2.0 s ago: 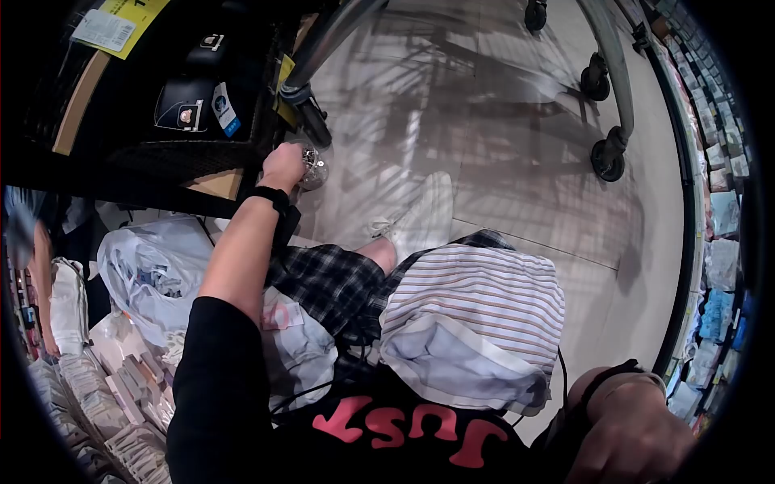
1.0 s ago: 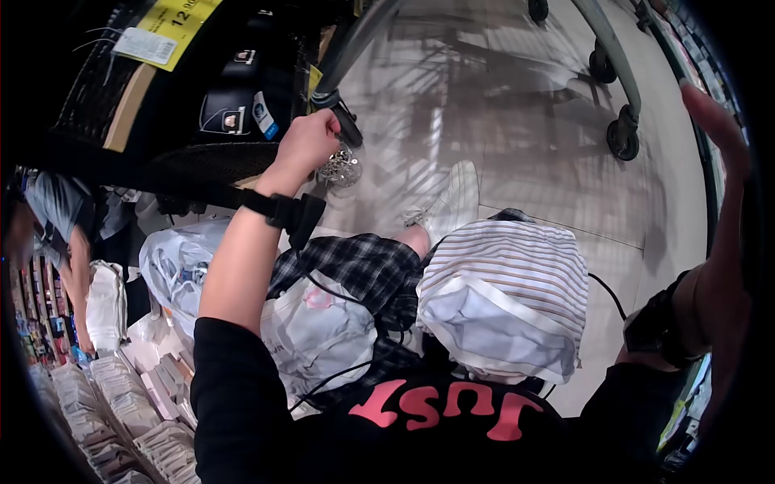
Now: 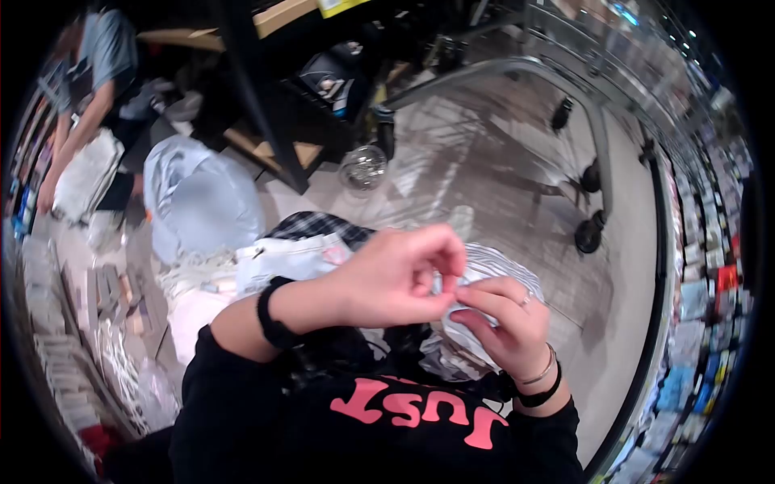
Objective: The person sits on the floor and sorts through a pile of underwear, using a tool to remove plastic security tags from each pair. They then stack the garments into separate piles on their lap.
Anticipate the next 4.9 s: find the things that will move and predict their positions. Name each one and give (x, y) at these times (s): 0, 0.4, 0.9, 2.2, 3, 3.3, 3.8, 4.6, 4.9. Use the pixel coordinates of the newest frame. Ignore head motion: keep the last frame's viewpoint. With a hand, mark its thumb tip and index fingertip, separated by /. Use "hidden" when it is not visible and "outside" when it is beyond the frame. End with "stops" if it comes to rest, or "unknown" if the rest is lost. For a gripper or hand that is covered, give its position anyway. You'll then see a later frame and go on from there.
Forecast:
white underwear with purple stripes: (490, 276) (478, 285) (481, 284) (487, 302) (482, 299) (483, 296) (487, 295) stops
gray plastic security tag: hidden hidden hidden (489, 297) (511, 295) (513, 295) (514, 296) (500, 315) (497, 304)
left hand: (448, 302)/(450, 277) (231, 176)/(232, 158) (226, 229)/(227, 231) (496, 315)/(497, 299) (510, 314)/(513, 299) (516, 312)/(516, 298) (517, 313)/(516, 300) (512, 326)/(507, 318) (508, 321)/(506, 308)
right hand: (453, 320)/(459, 295) (443, 336)/(454, 330) (422, 318)/(434, 315) (514, 352)/(524, 350) (506, 335)/(513, 334) (502, 336)/(510, 334) (503, 330)/(511, 328) (511, 329)/(522, 323) (514, 330)/(518, 324)

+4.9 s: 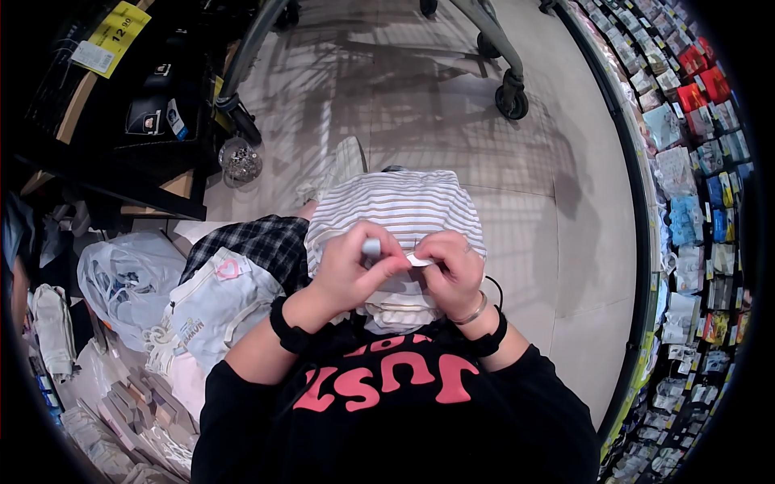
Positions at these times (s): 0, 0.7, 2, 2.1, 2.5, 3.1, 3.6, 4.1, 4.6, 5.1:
white underwear with purple stripes: (400, 221) (398, 223) (402, 232) (402, 232) (391, 182) (217, 358) (257, 324) stops
pale pink underwear with bow: hidden hidden hidden hidden (376, 283) (376, 283) (376, 283) (404, 245) (401, 278) (395, 267)
gray plastic security tag: (372, 247) (398, 232) (433, 235) (424, 231) (367, 207) hidden hidden hidden hidden hidden
left hand: (401, 259)/(385, 246) (384, 235)/(398, 222) (364, 267)/(374, 228) (329, 245)/(333, 234) (212, 245)/(217, 235) (105, 394)/(106, 402) (130, 324)/(133, 302) (375, 247)/(363, 244) (356, 315)/(357, 301) (371, 210)/(376, 196)
right hand: (426, 260)/(420, 254) (411, 262)/(412, 254) (440, 248)/(447, 234) (467, 247)/(466, 237) (558, 218)/(549, 211) (222, 358)/(227, 369) (416, 251)/(411, 235) (428, 265)/(429, 252) (474, 284)/(468, 280) (410, 214)/(422, 207)

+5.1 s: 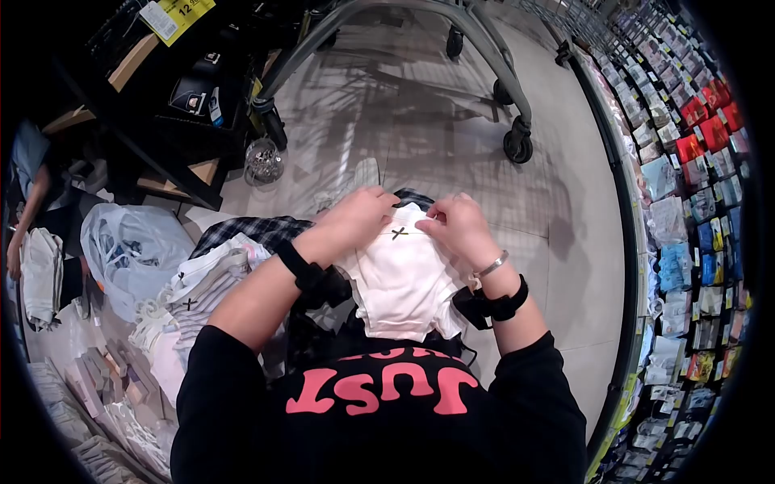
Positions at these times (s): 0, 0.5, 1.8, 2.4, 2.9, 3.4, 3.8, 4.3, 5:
pale pink underwear with bow: (403, 269) (377, 253) (364, 234) (375, 243) (363, 251) (355, 263) (356, 263) (354, 259) (359, 256)
left hand: (389, 217)/(395, 206) (285, 132)/(285, 129) (262, 145)/(263, 143) (368, 185)/(369, 178) (270, 127)/(269, 116) (146, 260)/(146, 261) (160, 259)/(158, 252) (165, 253)/(161, 252) (185, 210)/(181, 206)
right hand: (423, 223)/(433, 219) (396, 195)/(400, 191) (379, 200)/(383, 196) (375, 205)/(379, 191) (372, 224)/(374, 216) (369, 231)/(374, 221) (372, 226)/(374, 218) (370, 225)/(371, 217) (375, 220)/(375, 213)

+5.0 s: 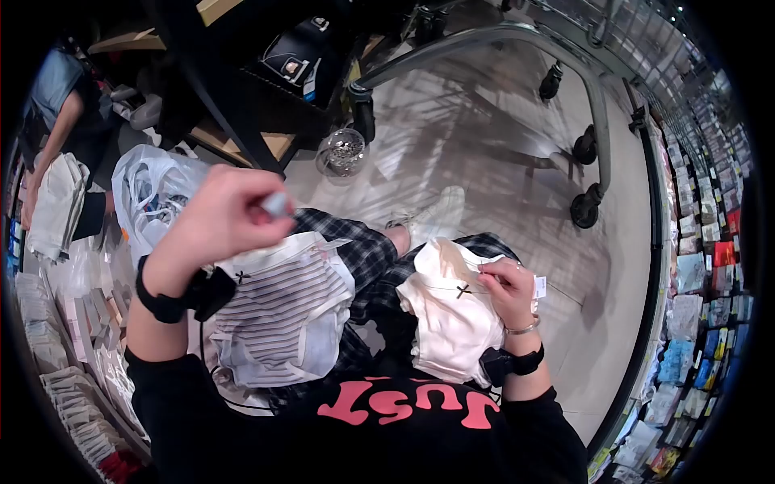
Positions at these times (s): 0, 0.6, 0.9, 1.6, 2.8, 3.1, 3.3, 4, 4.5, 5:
pale pink underwear with bow: (454, 309) (473, 311) (471, 309) (476, 311) (481, 318) (477, 320) (480, 321) (476, 316) stops
gray plastic security tag: (275, 204) (482, 250) (475, 235) (479, 250) (492, 301) (490, 305) (490, 294) (502, 259) (495, 262) (491, 267)
left hand: (284, 221)/(278, 212) (489, 276)/(487, 255) (487, 260)/(476, 239) (488, 266)/(480, 252) (489, 286)/(493, 282) (486, 289)/(489, 284) (490, 286)/(490, 278) (497, 274)/(484, 265) (494, 273)/(481, 266) (485, 283)/(483, 276)
right hand: (478, 276)/(481, 269) (502, 277)/(506, 270) (498, 280)/(502, 275) (493, 281)/(499, 276) (493, 283)/(506, 277) (499, 280)/(509, 280) (500, 278)/(510, 276) (494, 284)/(505, 280) (492, 285)/(503, 280) (489, 289)/(499, 282)

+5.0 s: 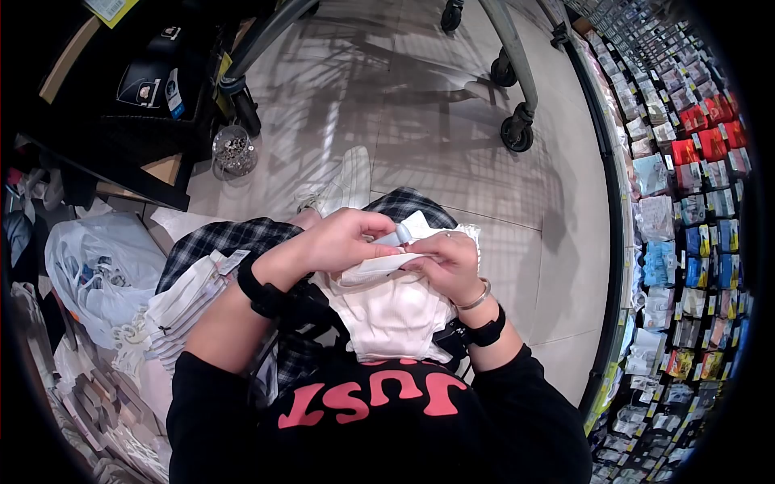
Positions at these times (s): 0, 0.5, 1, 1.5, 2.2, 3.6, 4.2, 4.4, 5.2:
pale pink underwear with bow: (390, 300) (391, 300) (391, 301) (399, 294) (369, 309) (231, 343) stops
cream underwear with tan stripes: hidden hidden hidden hidden (414, 267) (402, 282) (409, 284) (410, 284) (412, 276)
gray plastic security tag: (397, 235) (400, 231) (395, 235) (408, 226) (399, 330) hidden hidden hidden hidden
left hand: (394, 257)/(393, 247) (398, 249)/(404, 246) (390, 255)/(397, 246) (395, 251)/(402, 219) (239, 419)/(252, 431) (344, 313)/(349, 293) (404, 245)/(407, 236) (404, 243)/(403, 238) (392, 304)/(400, 299)
right hand: (402, 263)/(410, 252) (408, 258)/(413, 250) (405, 253)/(417, 241) (420, 242)/(436, 229) (497, 306)/(493, 311) (458, 256)/(459, 240) (459, 255)/(466, 233) (464, 254)/(472, 240) (446, 260)/(451, 251)

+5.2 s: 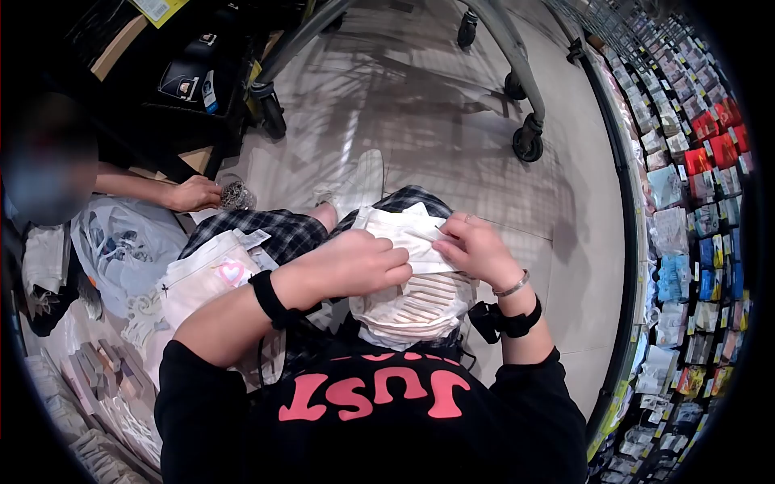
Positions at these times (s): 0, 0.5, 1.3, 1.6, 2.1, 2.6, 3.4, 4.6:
cream underwear with tan stripes: (409, 257) (381, 257) (367, 263) (367, 259) (369, 258) (368, 257) (371, 263) (372, 264)
left hand: (386, 274)/(393, 269) (264, 245)/(268, 219) (193, 245)/(205, 225) (219, 223)/(217, 218) (187, 242)/(186, 244) (163, 231)/(161, 234) (145, 261)/(148, 260) (125, 258)/(135, 252)
right hand: (440, 241)/(445, 234) (406, 220)/(409, 218) (376, 225)/(383, 223) stops

